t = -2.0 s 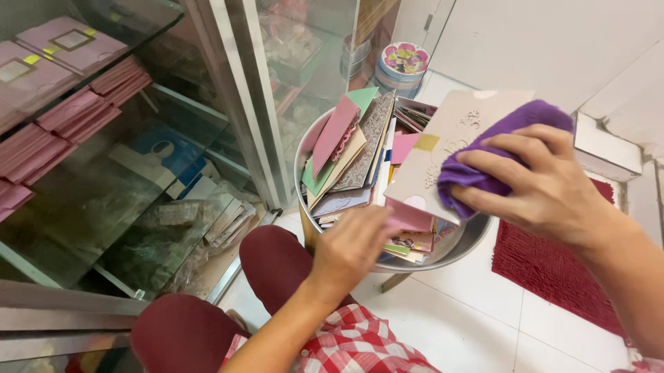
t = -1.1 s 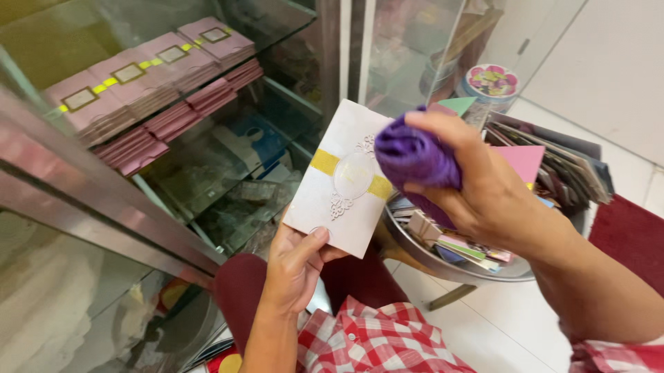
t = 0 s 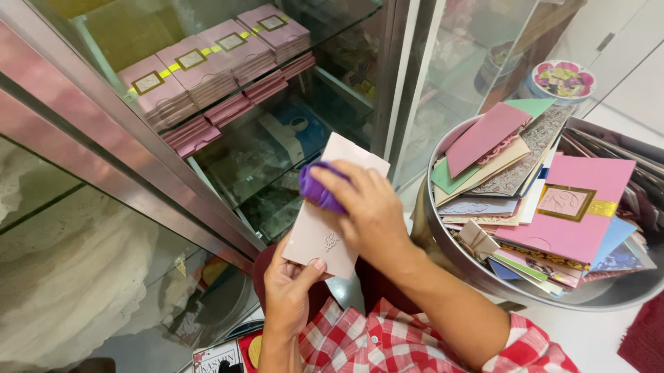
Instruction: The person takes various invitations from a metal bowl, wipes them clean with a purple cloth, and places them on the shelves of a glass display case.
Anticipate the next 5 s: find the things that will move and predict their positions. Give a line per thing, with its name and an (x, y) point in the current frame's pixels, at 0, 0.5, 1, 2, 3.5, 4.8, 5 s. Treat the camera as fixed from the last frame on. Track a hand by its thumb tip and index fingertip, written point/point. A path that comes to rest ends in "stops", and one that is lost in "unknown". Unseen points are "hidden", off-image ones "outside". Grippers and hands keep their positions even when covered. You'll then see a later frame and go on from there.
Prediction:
purple cloth: (324, 186) (330, 194) (320, 226) (323, 210) (237, 130) (236, 120) (246, 131)
white invitation with gold band: (335, 205) (341, 209) (348, 206) (314, 197) (171, 90) (151, 81) (155, 79)
left hand: (322, 267)/(303, 235) (325, 270)/(306, 238) (329, 272)/(316, 245) (309, 253)/(290, 231) (185, 109)/(177, 116) (176, 103)/(159, 108) (181, 103)/(168, 103)
right hand: (334, 208)/(319, 175) (339, 211)/(326, 183) (331, 252)/(316, 218) (339, 232)/(315, 201) (220, 127)/(224, 110) (221, 112)/(223, 97) (235, 128)/(239, 117)

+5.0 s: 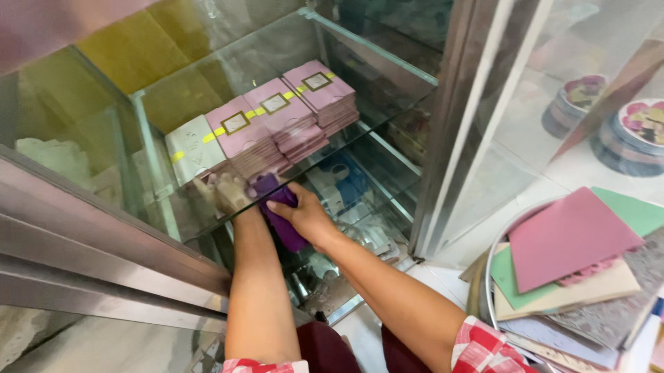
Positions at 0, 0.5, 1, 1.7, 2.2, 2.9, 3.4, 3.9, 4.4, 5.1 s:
purple cloth: (278, 210) (346, 277) outside outside outside outside outside (502, 356) (405, 335) (331, 369)
pink invitation with gold frame: outside outside outside outside outside outside (494, 327) (432, 336) (397, 328) (386, 307)
left hand: (220, 173)/(209, 171) (312, 223)/(298, 210) outside/(514, 353) outside outside outside (420, 366)/(414, 333) outside/(372, 355) outside/(353, 355) outside/(337, 364)
right hand: (266, 210)/(273, 193) (331, 285)/(339, 247) outside outside outside outside outside outside/(517, 350) (425, 358)/(397, 329) outside/(316, 367)

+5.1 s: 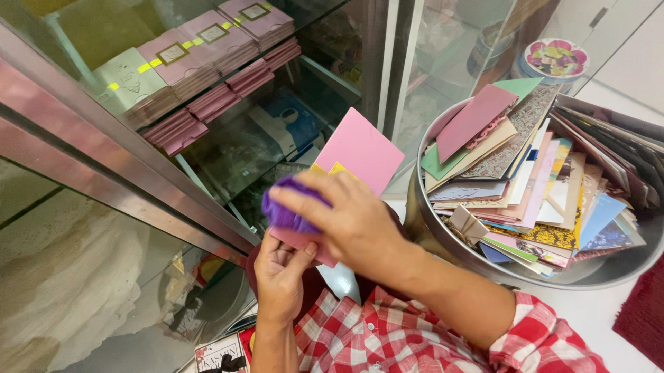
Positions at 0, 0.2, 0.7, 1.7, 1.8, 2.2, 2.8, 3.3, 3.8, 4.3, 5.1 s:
purple cloth: (293, 205) (334, 120) (285, 190) (263, 124) (256, 119) (238, 93) (221, 79) (224, 84) (272, 124) (371, 159) outside
pink invitation with gold frame: (337, 181) (328, 196) (294, 172) (203, 66) (195, 57) (176, 55) (172, 48) (178, 52) stops
left hand: (314, 252)/(300, 233) (306, 253)/(292, 228) (282, 228)/(268, 211) (218, 101)/(202, 107) (211, 92)/(198, 100) (190, 71)/(189, 92) (176, 78)/(192, 89) (205, 88)/(194, 85) (258, 123)/(254, 113) (360, 161)/(357, 146) (542, 221)/(540, 232)
right hand: (298, 231)/(279, 197) (348, 155)/(325, 111) (303, 214)/(274, 181) (248, 123)/(254, 101) (240, 113)/(247, 95) (221, 84)/(228, 66) (205, 78)/(212, 59) (210, 86)/(212, 59) (265, 136)/(276, 111) (362, 183)/(370, 144) (661, 189)/outside

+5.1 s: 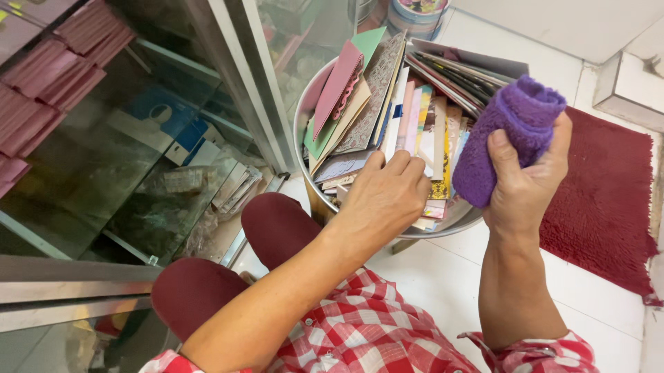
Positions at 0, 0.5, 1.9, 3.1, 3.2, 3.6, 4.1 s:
purple cloth: (508, 135) (539, 134) (561, 144) (257, 214) (254, 226) (225, 247) (224, 193)
pale pink invitation with blue bow: (406, 119) (406, 119) (413, 107) (175, 212) (188, 183) (163, 197) (140, 238)
left hand: (413, 188)/(413, 199) (402, 182)/(404, 191) (421, 148)/(426, 165) (242, 326)/(254, 288) (229, 323)/(225, 286) (142, 297)/(159, 268) (146, 311)/(142, 306)
right hand: (497, 136)/(534, 115) (531, 130)/(569, 110) (556, 142)/(597, 124) (221, 207)/(206, 188) (216, 202)/(213, 174) (189, 231)/(196, 181) (213, 206)/(219, 153)

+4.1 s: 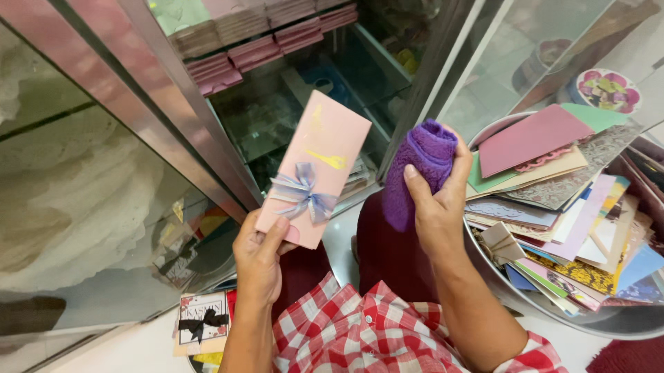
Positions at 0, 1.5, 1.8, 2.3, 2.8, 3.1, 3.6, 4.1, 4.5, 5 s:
purple cloth: (418, 171) (353, 132) (343, 141) (341, 127) (328, 67) (323, 52) (321, 26) (308, 11) (299, 14) (324, 65)
pale pink invitation with blue bow: (313, 170) (333, 201) (323, 164) (298, 69) (288, 7) outside outside outside outside outside
left hand: (283, 226)/(279, 221) (310, 236)/(307, 225) (301, 206)/(299, 197) (282, 111)/(279, 108) (293, 32)/(282, 34) (294, 23)/(283, 26) (293, 3)/(289, 12) (288, 14)/(271, 15) (285, 20)/(261, 13) (309, 67)/(297, 52)
right hand: (402, 176)/(436, 138) (369, 160)/(349, 123) (346, 171)/(338, 134) (333, 114)/(341, 100) (320, 48)/(335, 50) (315, 38)/(330, 34) (309, 8)/(323, 5) (286, 1)/outside (275, 11)/outside (312, 61)/(330, 44)

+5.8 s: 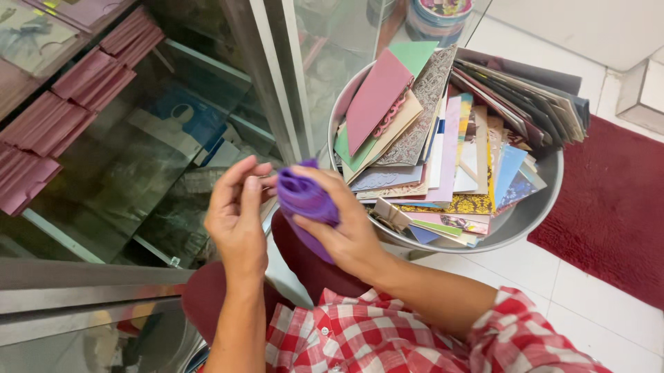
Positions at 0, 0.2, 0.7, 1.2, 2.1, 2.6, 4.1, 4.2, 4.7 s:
purple cloth: (307, 205) (367, 223) (371, 251) (360, 250) (280, 230) (255, 265) (189, 242) (196, 200) (188, 261)
pink lace-cut invitation: (377, 99) (377, 99) (380, 79) (361, 63) (247, 192) (273, 237) (259, 215) (252, 228) (258, 220)
left hand: (254, 185)/(251, 165) (308, 176)/(310, 157) (414, 135)/(428, 98) (381, 116)/(358, 96) (239, 237)/(202, 216) (267, 284)/(239, 260) (233, 270)/(201, 248) (232, 272)/(201, 250) (239, 275)/(205, 253)
right hand: (291, 221)/(295, 172) (354, 243)/(365, 193) (369, 274)/(371, 227) (359, 270)/(357, 223) (281, 258)/(267, 223) (267, 283)/(240, 260) (212, 257)/(172, 239) (217, 223)/(182, 199) (214, 275)/(174, 263)

